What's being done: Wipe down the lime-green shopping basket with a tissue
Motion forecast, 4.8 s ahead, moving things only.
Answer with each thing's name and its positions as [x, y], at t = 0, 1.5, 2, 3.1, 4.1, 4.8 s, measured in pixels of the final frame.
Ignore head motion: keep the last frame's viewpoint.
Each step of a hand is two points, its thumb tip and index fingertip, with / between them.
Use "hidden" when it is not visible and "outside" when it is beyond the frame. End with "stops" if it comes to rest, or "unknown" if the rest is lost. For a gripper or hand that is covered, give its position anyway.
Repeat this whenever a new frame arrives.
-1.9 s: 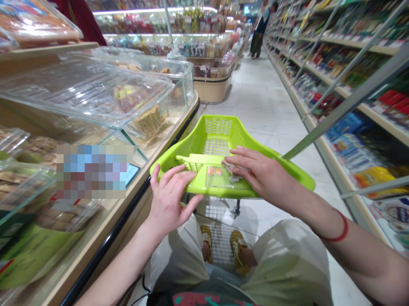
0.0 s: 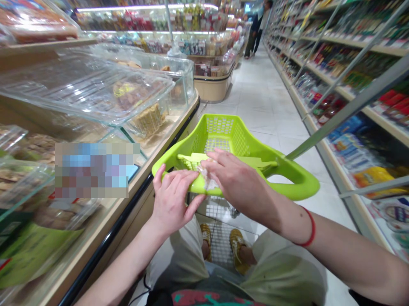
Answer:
crumpled white tissue: [207, 174] [214, 172] [240, 176] [205, 185] [229, 192] [216, 188]
right hand: [211, 171]/[201, 168] [212, 162]/[210, 172] [248, 177]/[231, 170] [200, 208]/[187, 198] [234, 211]/[220, 208] [219, 211]/[207, 205]

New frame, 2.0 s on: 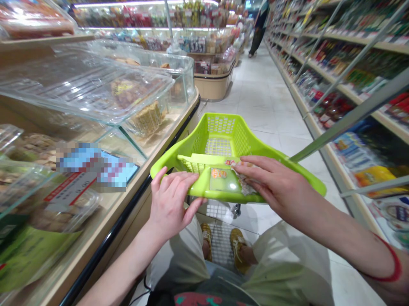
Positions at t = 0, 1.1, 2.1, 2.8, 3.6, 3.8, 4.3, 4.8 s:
crumpled white tissue: [243, 177] [206, 186] [231, 194] [218, 190] [244, 184] [231, 188] [211, 196] [204, 186]
left hand: [202, 196]/[199, 178] [197, 199]/[199, 180] [202, 200]/[200, 176] [201, 201]/[200, 177] [205, 203]/[198, 179] stops
right hand: [251, 178]/[234, 171] [202, 210]/[189, 200] [237, 213]/[222, 210] [221, 213]/[209, 207] [252, 203]/[234, 192] [242, 199]/[225, 192] [216, 214]/[201, 212] [205, 203]/[192, 193]

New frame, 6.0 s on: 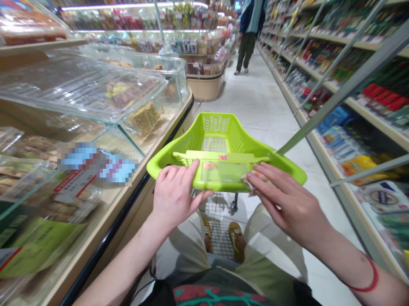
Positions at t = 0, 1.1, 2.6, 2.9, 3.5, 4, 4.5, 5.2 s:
lime-green shopping basket cart: [219, 152] [222, 155] [226, 171] [224, 174] [224, 172] [223, 172] [223, 174] [220, 173]
crumpled white tissue: [252, 180] [254, 187] [268, 209] [303, 207] [309, 208] [257, 199] [247, 204] [222, 200]
left hand: [208, 190]/[197, 161] [216, 206]/[198, 168] [207, 217]/[203, 195] [208, 217]/[203, 197] [205, 216]/[199, 196] stops
right hand: [260, 193]/[248, 179] [255, 204]/[248, 186] [271, 219]/[264, 209] [308, 212]/[302, 202] [314, 212]/[310, 200] [261, 205]/[248, 188] [258, 221]/[242, 202] [233, 219]/[216, 201]

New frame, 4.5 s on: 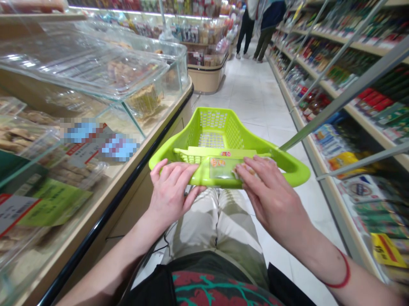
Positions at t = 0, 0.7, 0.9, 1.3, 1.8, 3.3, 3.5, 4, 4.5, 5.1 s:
lime-green shopping basket cart: [220, 149] [217, 148] [217, 147] [215, 143] [214, 139] [215, 147] stops
crumpled white tissue: [239, 172] [218, 168] [211, 171] [209, 159] [201, 155] [209, 180] [203, 178] [251, 181] [241, 179] [200, 174]
left hand: [202, 185]/[198, 168] [204, 185]/[199, 167] [203, 185]/[199, 167] [204, 184]/[198, 165] [202, 184]/[195, 166] [195, 181]/[192, 166] [190, 181]/[191, 166] stops
right hand: [248, 186]/[235, 170] [226, 183]/[213, 169] [215, 183]/[202, 171] [212, 166]/[202, 154] [205, 159]/[196, 157] [220, 194]/[202, 186] [205, 194]/[188, 190] [250, 193]/[233, 191] [241, 195]/[224, 194] [205, 188]/[189, 182]

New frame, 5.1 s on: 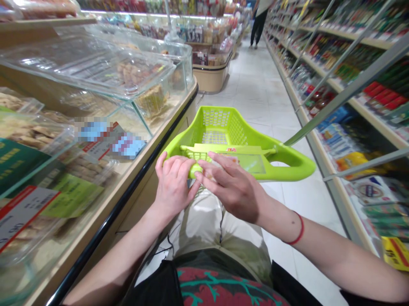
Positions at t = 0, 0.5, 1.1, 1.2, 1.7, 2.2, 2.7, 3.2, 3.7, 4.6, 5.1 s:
lime-green shopping basket cart: [223, 144] [224, 144] [221, 143] [222, 144] [219, 135] [222, 145] [221, 145] [221, 144] [221, 145] [218, 143] [220, 136]
crumpled white tissue: [208, 171] [254, 175] [223, 163] [221, 171] [214, 157] [230, 172] [209, 176] [256, 173] [208, 171] [224, 153] [205, 154]
left hand: [198, 176]/[197, 163] [207, 180]/[198, 164] [205, 179]/[197, 163] [204, 179]/[198, 162] [204, 178]/[198, 162] [205, 179]/[198, 163] [203, 179]/[198, 163] [208, 181]/[199, 163] [205, 179]/[198, 164] [208, 181]/[199, 164] [208, 182]/[198, 165]
right hand: [213, 185]/[197, 178] [264, 188]/[247, 177] [227, 168]/[215, 162] [226, 182]/[212, 175] [212, 152]/[206, 156] [238, 182]/[224, 172] [217, 180]/[206, 170] [262, 182]/[255, 163] [215, 178]/[206, 165] [227, 147]/[223, 153] [205, 148]/[205, 158]

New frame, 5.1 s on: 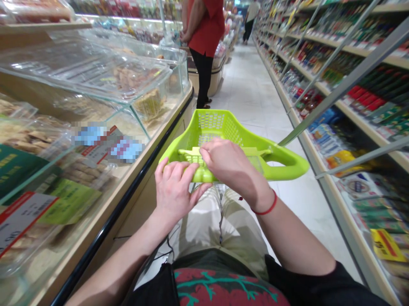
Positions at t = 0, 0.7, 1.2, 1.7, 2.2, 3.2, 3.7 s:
lime-green shopping basket cart: [218, 138] [220, 146] stops
crumpled white tissue: [203, 156] [227, 156] [243, 160] [221, 169] [210, 177] [262, 175] [247, 178]
right hand: [204, 149]/[204, 159] [228, 155]/[224, 149] [247, 165]/[240, 154] [229, 183]/[220, 169] [220, 186]/[208, 175] [266, 186]/[261, 173] [252, 189]/[245, 175]

